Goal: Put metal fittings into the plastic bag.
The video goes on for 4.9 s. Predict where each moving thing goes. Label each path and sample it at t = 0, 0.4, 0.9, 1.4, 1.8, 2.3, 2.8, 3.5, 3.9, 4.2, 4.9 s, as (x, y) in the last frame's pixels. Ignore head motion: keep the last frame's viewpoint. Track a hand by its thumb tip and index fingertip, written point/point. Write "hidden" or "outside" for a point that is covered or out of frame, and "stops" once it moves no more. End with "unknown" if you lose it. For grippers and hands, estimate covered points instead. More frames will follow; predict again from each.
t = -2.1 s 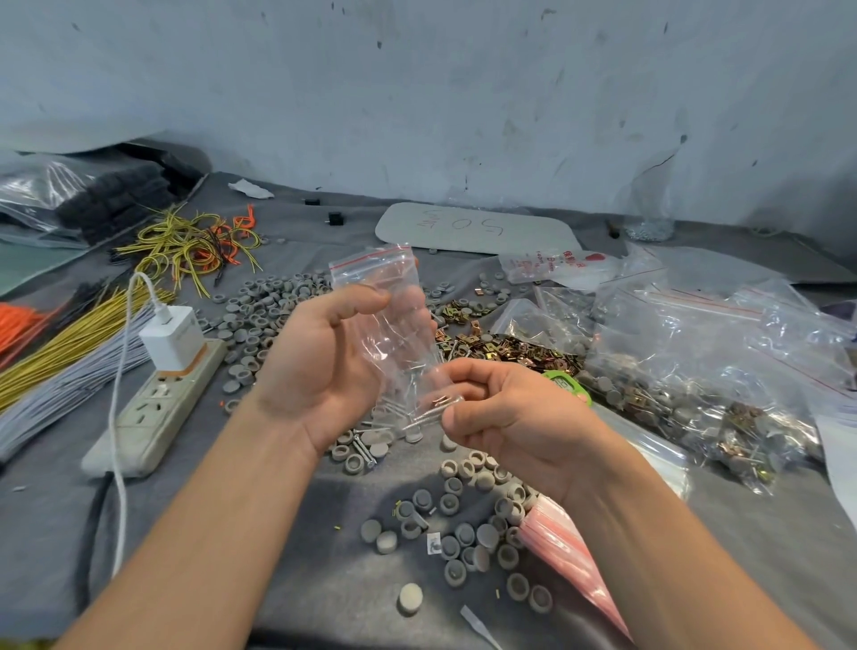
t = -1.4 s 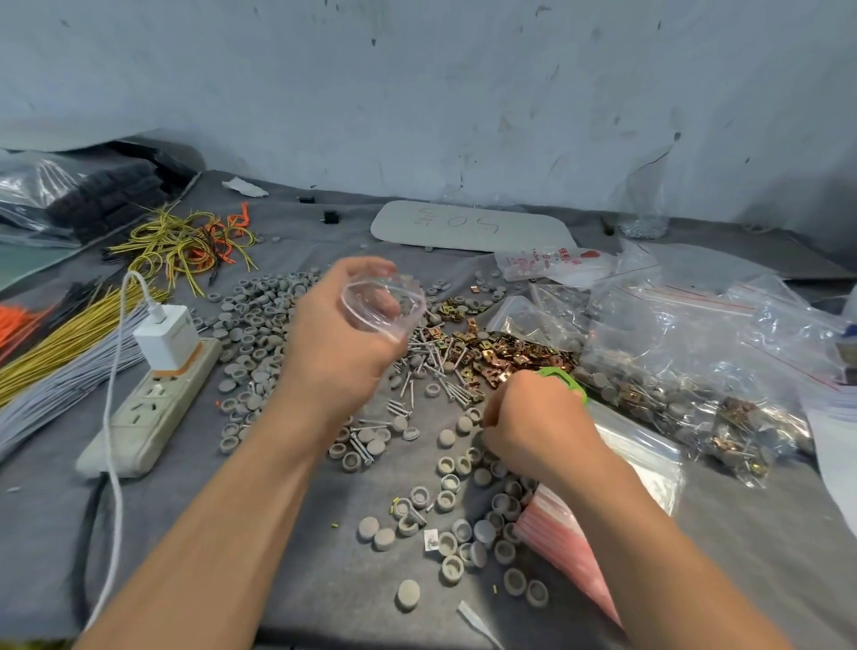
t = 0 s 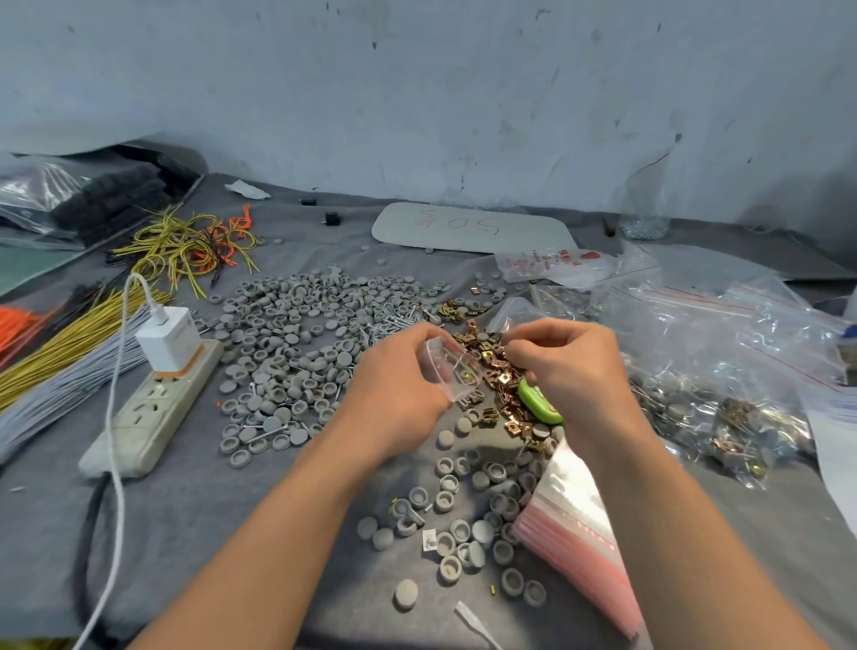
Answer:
clear zip bag with screws and fittings: (449, 371) (436, 359) (447, 365) (447, 374) (440, 362) (443, 366) (446, 369) (457, 376) (457, 378) (456, 379) (452, 372)
small brass fitting: hidden hidden hidden hidden hidden hidden (504, 378) (488, 350) (487, 358) (495, 357) hidden
right hand: (507, 353)/(500, 345) (521, 408)/(520, 402) (486, 342)/(478, 346) (454, 367)/(434, 354) (553, 414)/(544, 408) (538, 432)/(527, 430) (513, 372)/(505, 375) (481, 362)/(498, 378) (483, 367)/(477, 371) (488, 364)/(477, 376) (519, 339)/(513, 359)

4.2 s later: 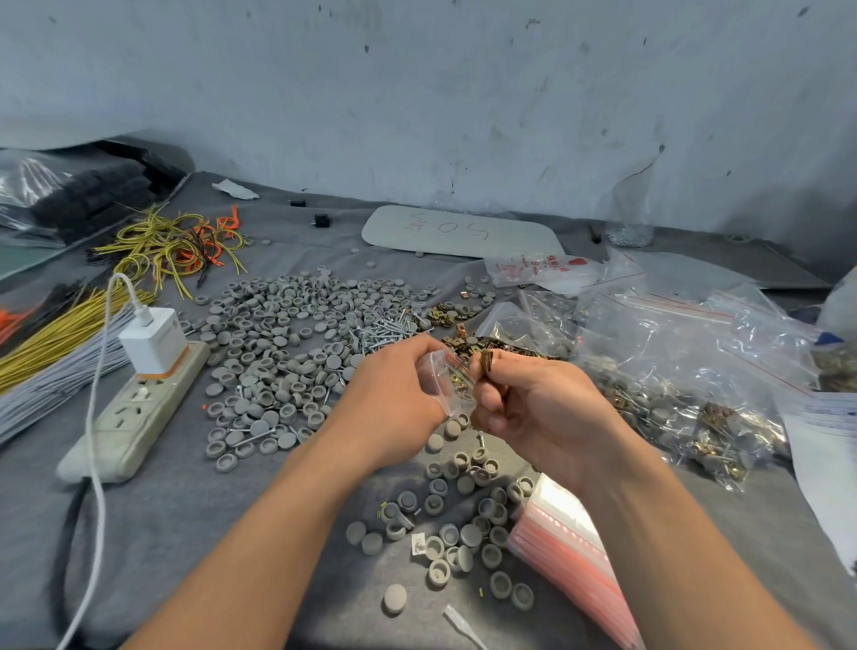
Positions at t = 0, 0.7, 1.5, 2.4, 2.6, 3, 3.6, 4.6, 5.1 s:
clear zip bag with screws and fittings: (446, 383) (443, 376) (438, 373) (437, 373) (439, 374) (441, 378) (437, 386) (268, 324) (304, 330)
small brass fitting: hidden hidden hidden (482, 410) (483, 369) (486, 389) hidden hidden hidden
left hand: (439, 402)/(458, 365) (463, 396)/(457, 360) (458, 389)/(450, 351) (446, 391)/(447, 353) (451, 392)/(447, 355) (457, 393)/(450, 360) (451, 405)/(461, 364) (285, 286)/(277, 277) (314, 332)/(299, 284)
right hand: (478, 368)/(467, 380) (508, 344)/(502, 363) (516, 411)/(508, 404) (495, 405)/(493, 414) (493, 382)/(485, 384) (490, 392)/(484, 384) (446, 389)/(439, 368) (371, 452)/(347, 449) (389, 389)/(381, 397)

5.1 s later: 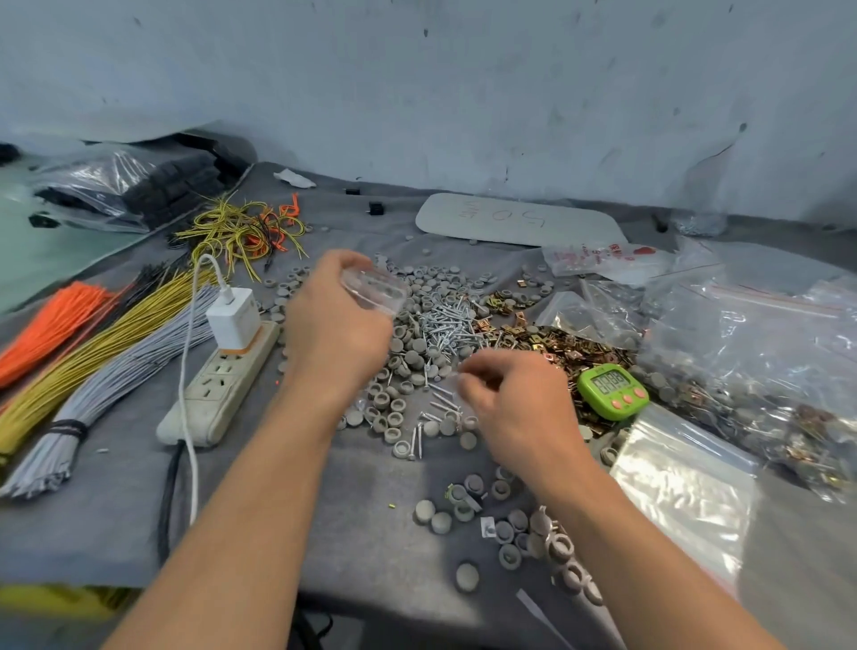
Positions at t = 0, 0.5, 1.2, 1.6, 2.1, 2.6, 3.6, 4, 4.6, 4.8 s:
clear zip bag with screws and fittings: (375, 311) (449, 365) (435, 351) (443, 361) (420, 353) (419, 346) (420, 355) (420, 354) (429, 358) (453, 361)
left hand: (383, 313)/(372, 266) (452, 399)/(466, 359) (448, 369)/(445, 318) (453, 380)/(460, 339) (442, 345)/(431, 309) (436, 341)/(427, 302) (448, 329)/(432, 303) (443, 329)/(427, 299) (450, 343)/(441, 311) (463, 377)/(471, 346)
right hand: (456, 372)/(448, 380) (462, 346)/(452, 353) (473, 404)/(477, 413) (451, 368)/(459, 377) (465, 373)/(469, 385) (473, 426)/(472, 425) (468, 397)/(458, 402) (474, 429)/(456, 432) (488, 348)/(478, 342) (463, 359)/(453, 344)

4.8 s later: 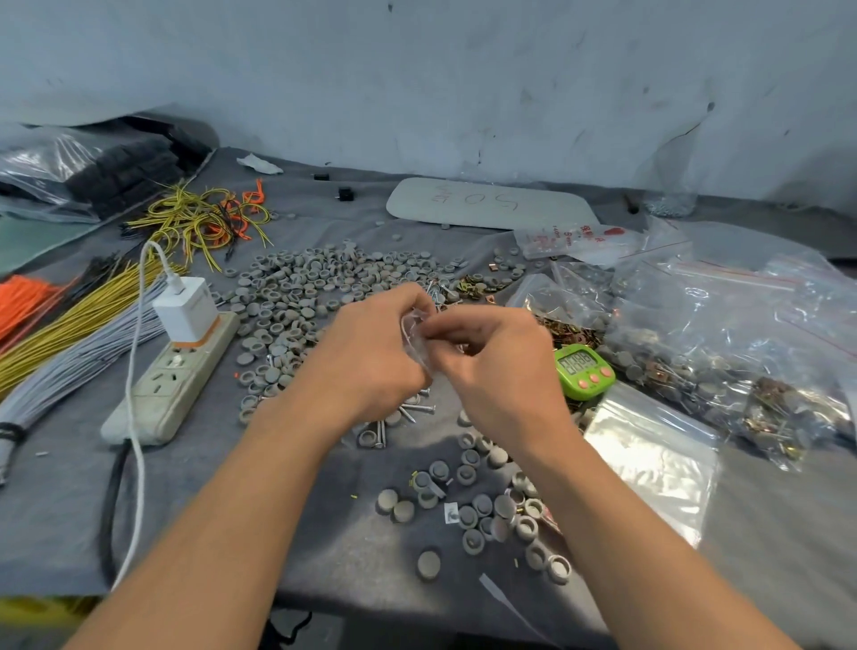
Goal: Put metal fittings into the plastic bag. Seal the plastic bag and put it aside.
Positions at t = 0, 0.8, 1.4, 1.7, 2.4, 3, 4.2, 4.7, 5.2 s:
clear zip bag with screws and fittings: (415, 346) (358, 318) (407, 342) (366, 333) (420, 342) (416, 368) (454, 360) (464, 370) (467, 368)
left hand: (427, 363)/(432, 330) (377, 306)/(358, 266) (430, 366)/(431, 314) (395, 313)/(374, 273) (448, 374)/(438, 303) (362, 305)/(374, 277) (429, 319)/(431, 310) (442, 321)/(441, 314) (442, 326)/(433, 322)
right hand: (424, 343)/(412, 328) (486, 408)/(484, 404) (450, 303)/(439, 322) (487, 401)/(486, 406) (464, 300)/(465, 306) (453, 365)/(456, 373) (492, 339)/(482, 305) (482, 339)/(490, 343) (499, 336)/(498, 328)

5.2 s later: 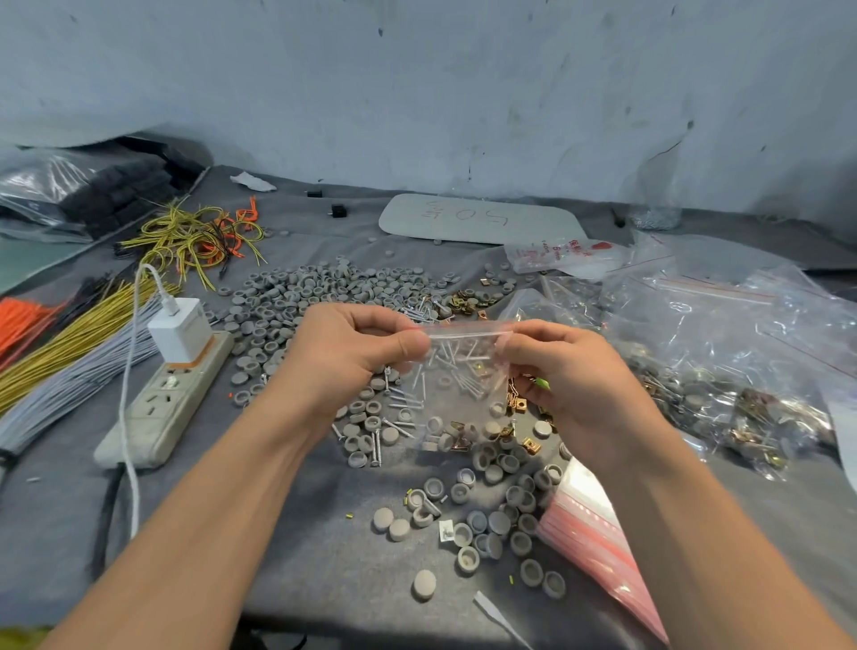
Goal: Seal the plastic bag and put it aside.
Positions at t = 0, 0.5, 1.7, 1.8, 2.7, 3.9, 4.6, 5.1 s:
clear zip bag with screws and fittings: (459, 386) (459, 387) (458, 384) (459, 385) (456, 381) (671, 357) (682, 355) (682, 355)
empty clear zip bag: (603, 519) (603, 519) (603, 519) (603, 519) (603, 519) (603, 519) (603, 519) (663, 522)
left hand: (434, 346)/(426, 342) (423, 344)/(418, 353) (459, 336)/(452, 333) (458, 337)/(451, 341) (419, 326)/(435, 339) (651, 395)/(667, 381) (635, 539)/(633, 481) (617, 500)/(624, 507)
right hand: (491, 354)/(489, 347) (494, 340)/(496, 349) (473, 329)/(478, 343) (474, 330)/(483, 351) (486, 333)/(477, 345) (725, 370)/(695, 336) (636, 518)/(598, 458) (632, 531)/(604, 453)

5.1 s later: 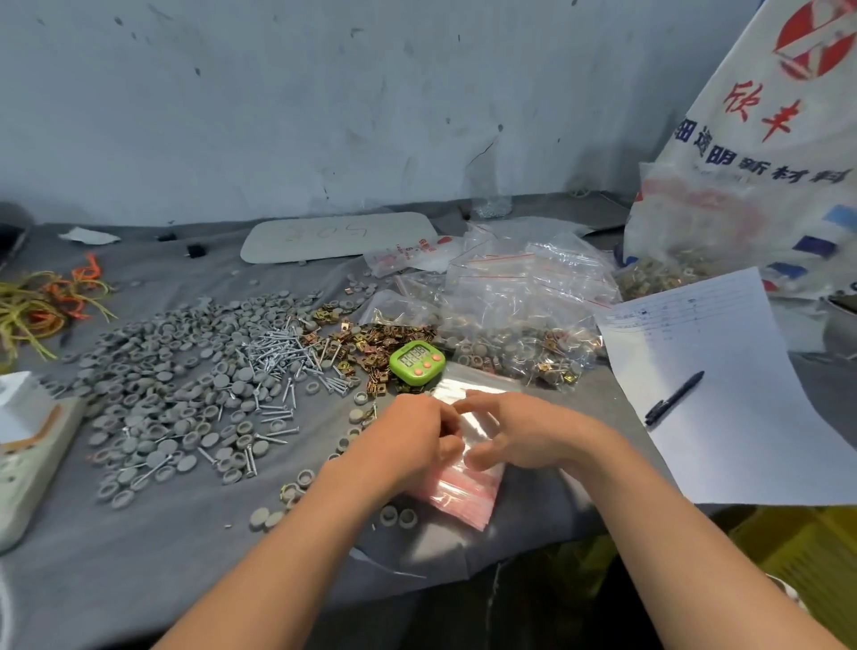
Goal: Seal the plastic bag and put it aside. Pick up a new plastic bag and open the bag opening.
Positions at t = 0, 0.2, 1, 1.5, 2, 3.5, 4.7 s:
empty clear zip bag: (465, 442) (464, 442) (426, 329) (275, 350) (294, 429) (300, 392) (287, 317)
left hand: (458, 441)/(461, 445) (460, 443)/(465, 439) (450, 396)/(400, 325) (266, 371)/(269, 348) (273, 366)/(280, 359) (266, 351)/(254, 369) (324, 353)/(326, 342)
right hand: (467, 460)/(445, 409) (478, 457)/(475, 454) (469, 356)/(468, 363) (300, 315)/(291, 341) (289, 381)/(294, 400) (317, 349)/(350, 381) (310, 344)/(304, 325)

